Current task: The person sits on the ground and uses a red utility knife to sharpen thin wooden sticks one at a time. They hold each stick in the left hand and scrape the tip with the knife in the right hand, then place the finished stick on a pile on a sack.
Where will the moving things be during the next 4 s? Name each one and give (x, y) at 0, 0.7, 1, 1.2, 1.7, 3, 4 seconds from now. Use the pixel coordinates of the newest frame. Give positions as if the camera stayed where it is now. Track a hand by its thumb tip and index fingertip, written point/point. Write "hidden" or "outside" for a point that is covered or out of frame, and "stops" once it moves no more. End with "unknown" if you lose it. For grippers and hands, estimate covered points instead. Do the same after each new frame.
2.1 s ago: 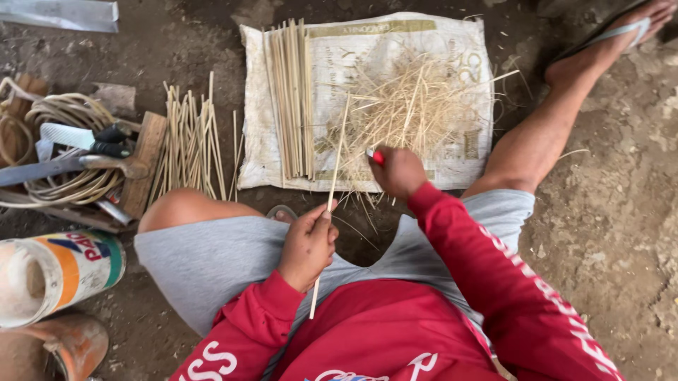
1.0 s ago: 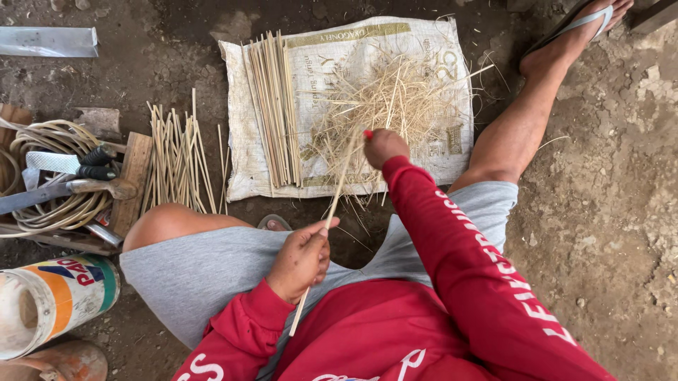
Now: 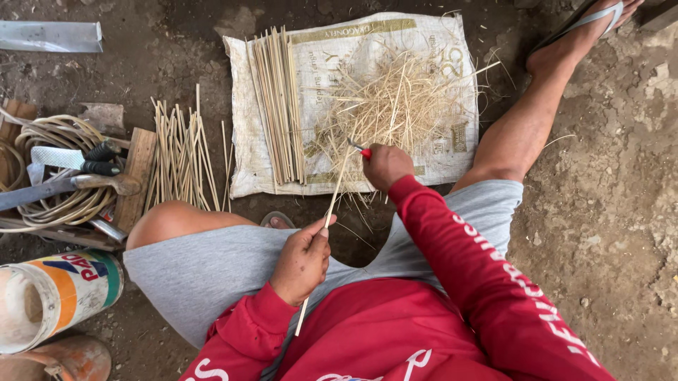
red utility knife: (367, 153) (395, 136) (390, 132) (381, 139) (363, 178) (373, 172) (358, 208)
thin wooden stick: (326, 228) (333, 224) (329, 232) (322, 245) (315, 246) (309, 280) (307, 294)
left hand: (326, 232)/(337, 217) (334, 235)/(339, 216) (335, 237)/(339, 221) (329, 219)/(327, 201) (329, 217)/(335, 205) (341, 203)/(347, 197) (340, 209)/(340, 224)
right hand: (362, 153)/(371, 163) (375, 119)/(368, 133) (371, 114)/(371, 131) (363, 126)/(358, 139) (354, 181)/(352, 169) (348, 173)/(356, 186) (355, 209)/(364, 205)

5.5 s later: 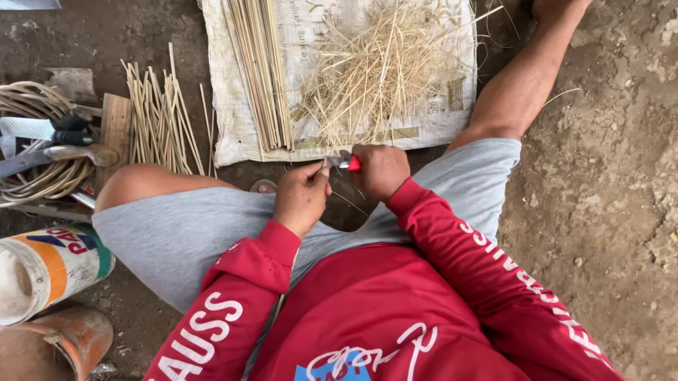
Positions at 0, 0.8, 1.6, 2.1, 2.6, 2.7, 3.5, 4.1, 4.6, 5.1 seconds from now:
red utility knife: (355, 163) (371, 138) (346, 170) (395, 142) (347, 174) (349, 173) (359, 160) (368, 162) (355, 179) (361, 182)
left hand: (327, 170)/(333, 177) (326, 176)/(331, 169) (328, 179)/(332, 187) (326, 180)/(329, 168) (330, 180)/(337, 176) (330, 180)/(337, 174) (330, 182)/(338, 169) (327, 178)/(337, 171) (338, 181)/(344, 174) (345, 181)/(350, 183)
right hand: (353, 168)/(359, 163) (373, 144)/(376, 150) (343, 168)/(350, 167) (390, 146)/(394, 148) (346, 178)/(352, 172) (348, 176)/(354, 170) (356, 166)/(363, 164) (357, 166)/(368, 157) (347, 189)/(337, 148) (352, 191)/(342, 154)

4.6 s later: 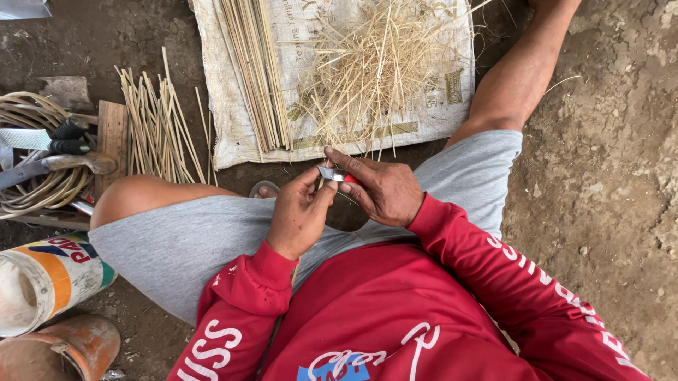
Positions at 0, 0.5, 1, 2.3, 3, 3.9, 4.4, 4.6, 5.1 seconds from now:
red utility knife: (351, 179) (357, 181) (357, 181) (358, 180) (360, 177) (362, 175) (361, 174) (362, 174) (372, 164)
thin wooden stick: (291, 271) (293, 271) (296, 271) (296, 271) (297, 269) (297, 269) (300, 270) (300, 269) (303, 251)
left hand: (334, 181)/(340, 175) (341, 181)/(346, 183) (345, 178)/(346, 180) (344, 177)/(346, 184) (337, 178)/(343, 176) (336, 177)/(339, 162) (343, 180)/(344, 166) (341, 182)/(343, 171) (334, 154)/(345, 153)
right hand: (343, 189)/(332, 149) (348, 191)/(337, 155) (351, 190)/(340, 158) (349, 190)/(339, 154) (352, 185)/(344, 145) (352, 182)/(348, 141) (351, 180)/(344, 146) (353, 183)/(347, 144) (358, 171)/(356, 149)

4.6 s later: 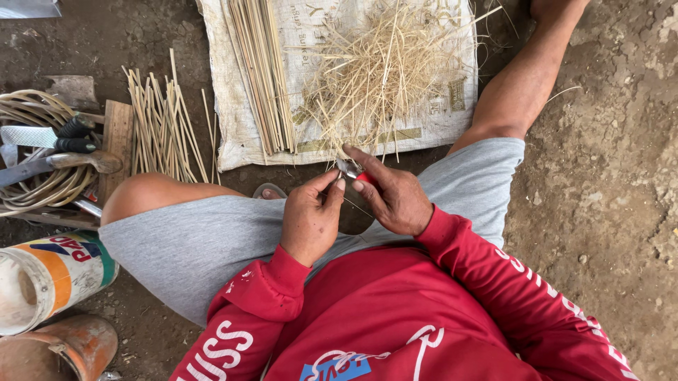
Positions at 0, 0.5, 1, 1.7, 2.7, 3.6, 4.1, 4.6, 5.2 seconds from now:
red utility knife: (364, 178) (373, 167) (374, 166) (364, 159) (394, 80) (352, 164) (352, 146) (370, 106) (341, 160)
thin wooden stick: (301, 271) (304, 253) (285, 221) (229, 84) (346, 126) (315, 184) (319, 196) (319, 200) (317, 185)
left hand: (343, 185)/(346, 174) (337, 157)/(348, 156) (297, 96)/(321, 104) outside (326, 153)/(337, 142) (327, 161)/(330, 162) (327, 175)/(331, 168) (328, 177)/(331, 172) (323, 168)/(332, 165)
right hand: (355, 186)/(350, 148) (360, 174)/(358, 152) (355, 170)/(345, 167) (343, 157)/(336, 163) (375, 71)/(370, 89) (345, 169)/(345, 157) (346, 148)/(350, 144) (359, 93)/(365, 105) (334, 168)/(339, 158)

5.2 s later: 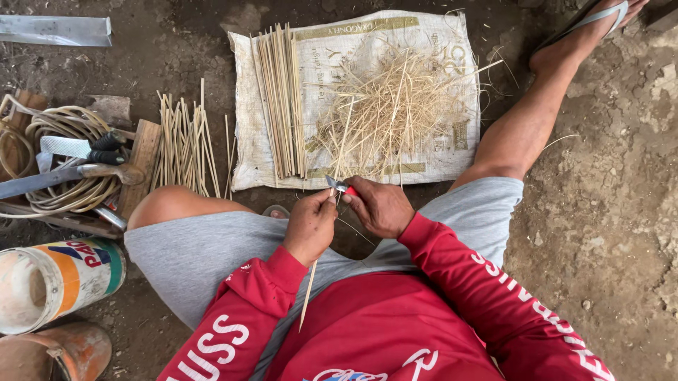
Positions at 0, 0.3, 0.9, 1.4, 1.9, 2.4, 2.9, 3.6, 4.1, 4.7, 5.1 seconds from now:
red utility knife: (352, 192) (368, 149) (352, 199) (380, 132) (356, 172) (359, 146) (380, 109) (356, 160) (375, 127) (353, 158) (382, 103)
thin wooden stick: (326, 214) (325, 228) (327, 214) (328, 223) (321, 206) (323, 219) (320, 219) (325, 218) stops
left hand: (334, 198)/(342, 195) (335, 208)/(341, 198) (335, 198)/(339, 199) (337, 209)/(343, 200) (326, 191)/(331, 180) (332, 202)/(337, 190) (330, 202)/(334, 190) (331, 201)/(340, 187) (326, 195)/(334, 180) (327, 197)/(336, 182) (331, 199)/(340, 183)
right hand: (345, 198)/(350, 189) (363, 150)/(367, 151) (346, 208)/(352, 196) (374, 130)/(379, 134) (352, 178)/(352, 170) (352, 146)/(358, 145) (371, 100)/(375, 116) (350, 163)/(353, 162) (368, 122)/(369, 134) (348, 161)/(354, 159) (372, 96)/(374, 106)

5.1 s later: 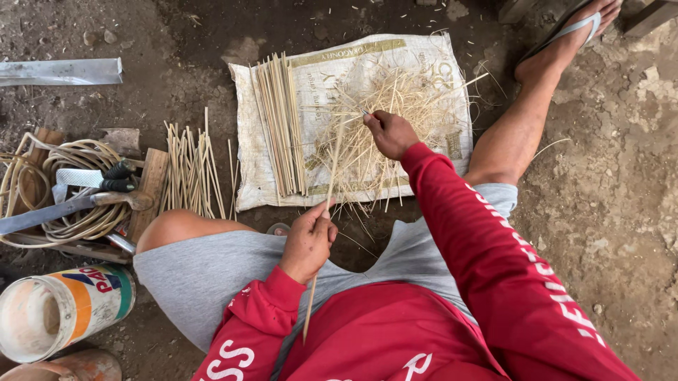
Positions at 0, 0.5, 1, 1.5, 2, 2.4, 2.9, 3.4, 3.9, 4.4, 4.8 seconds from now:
red utility knife: (374, 120) (341, 200) (360, 124) (367, 156) (389, 127) (387, 141) (392, 177) (396, 209) (399, 226) (392, 219) (388, 185)
thin wooden stick: (323, 228) (319, 226) (324, 234) (330, 216) (347, 177) (163, 186) (192, 217) hidden hidden hidden hidden
thin wooden stick: hidden hidden hidden hidden hidden hidden hidden hidden (273, 131) (255, 114) (242, 100)
left hand: (329, 213)/(338, 197) (322, 207)/(330, 190) (327, 213)/(337, 191) (330, 207)/(343, 192) (332, 209)/(338, 204) (162, 205)/(163, 189) (204, 220)/(189, 215) (284, 164)/(280, 160) (280, 157)/(277, 159) (265, 148)/(261, 148) (240, 143)/(237, 134)
right hand: (364, 113)/(367, 123) (335, 206)/(336, 196) (352, 117)/(353, 123) (351, 142)/(342, 151) (377, 101)/(366, 109) (384, 111)/(372, 106) (380, 166)/(378, 155) (381, 200)/(377, 197) (382, 216)/(379, 214) (374, 211)/(372, 208) (371, 183)/(366, 183)

